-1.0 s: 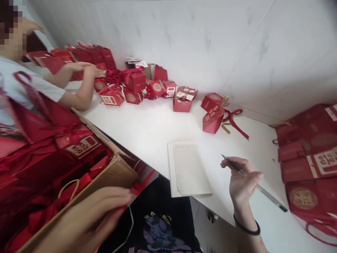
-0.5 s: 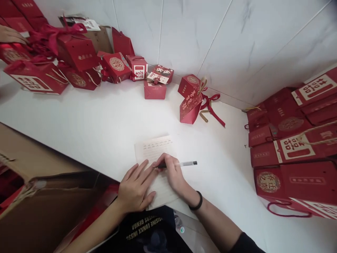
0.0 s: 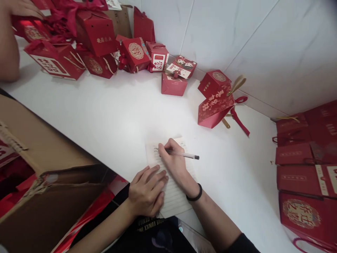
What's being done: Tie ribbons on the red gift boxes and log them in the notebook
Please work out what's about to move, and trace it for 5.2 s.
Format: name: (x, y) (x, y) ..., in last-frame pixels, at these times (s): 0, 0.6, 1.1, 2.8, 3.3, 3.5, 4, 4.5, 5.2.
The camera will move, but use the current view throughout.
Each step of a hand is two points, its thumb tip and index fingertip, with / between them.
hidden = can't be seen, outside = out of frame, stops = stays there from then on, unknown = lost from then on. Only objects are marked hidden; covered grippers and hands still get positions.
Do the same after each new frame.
clear pen with black ends: (179, 154) (177, 152) (178, 154) (183, 148) (183, 146) (182, 146) (183, 146) (178, 145) (203, 151)
square red gift box with ribbon bow: (96, 32) (96, 32) (96, 32) (96, 32) (96, 32) (96, 32) (96, 32) (91, 33) (127, 136)
right hand: (159, 144)/(165, 153) (160, 149)/(168, 156) (161, 149)/(169, 156) (171, 142)/(172, 151) (165, 140)/(171, 149) (164, 140)/(170, 149) (165, 140)/(171, 147) (160, 139)/(166, 147) (186, 131)/(177, 130)

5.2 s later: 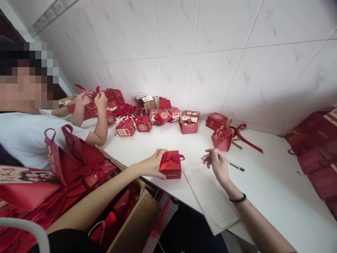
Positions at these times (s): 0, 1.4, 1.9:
clear pen with black ends: (225, 160) (199, 164) (194, 172)
left hand: (165, 178)/(168, 151) (162, 168)/(156, 169) (167, 155)/(166, 157)
right hand: (211, 149)/(205, 152) (188, 153)/(193, 159) (182, 160)/(187, 162)

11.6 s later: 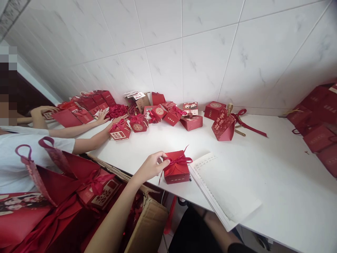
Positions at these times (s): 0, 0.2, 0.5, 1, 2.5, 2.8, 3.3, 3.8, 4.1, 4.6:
left hand: (169, 160)/(167, 163) (168, 160)/(167, 164) (168, 162)/(168, 163) (167, 163)/(167, 162) (168, 157)/(165, 162) (168, 159)/(163, 162) (164, 156)/(165, 158) (171, 164)/(174, 163) (173, 163)/(174, 165) (173, 168)/(173, 168)

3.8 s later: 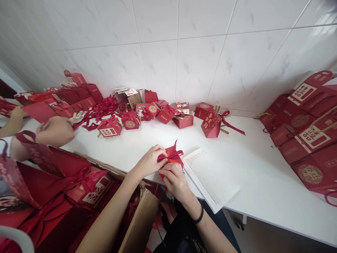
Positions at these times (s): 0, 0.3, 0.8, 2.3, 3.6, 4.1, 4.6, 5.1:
square red gift box with ribbon bow: (171, 160) (172, 161) (172, 163) (170, 166) (172, 167) (169, 168) stops
left hand: (166, 159)/(168, 158) (167, 158)/(168, 160) (167, 162)/(168, 162) (163, 163)/(160, 166) (173, 161)/(171, 163) (172, 159)/(171, 164) (172, 161)/(171, 164) (158, 163)/(160, 163)
right hand: (164, 173)/(157, 173) (165, 175)/(157, 175) (163, 177)/(157, 178) (174, 157)/(178, 160) (182, 163)/(183, 162) (178, 181)/(179, 185) (175, 160)/(176, 160) (174, 155)/(177, 158)

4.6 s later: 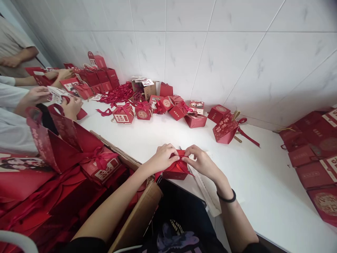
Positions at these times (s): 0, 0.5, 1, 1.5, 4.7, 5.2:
clear pen with black ends: hidden hidden hidden hidden (199, 162) (274, 175)
square red gift box with ribbon bow: (176, 165) (175, 165) (174, 163) (175, 163) (104, 180) (114, 181)
left hand: (180, 157)/(178, 160) (166, 156)/(167, 157) (166, 153)/(165, 155) (163, 157)/(165, 158) (110, 191)/(98, 171) unknown
right hand: (183, 157)/(184, 158) (183, 152)/(185, 155) (184, 154)/(186, 156) (186, 156)/(188, 158) (199, 161)/(192, 155) (248, 157)/(252, 161)

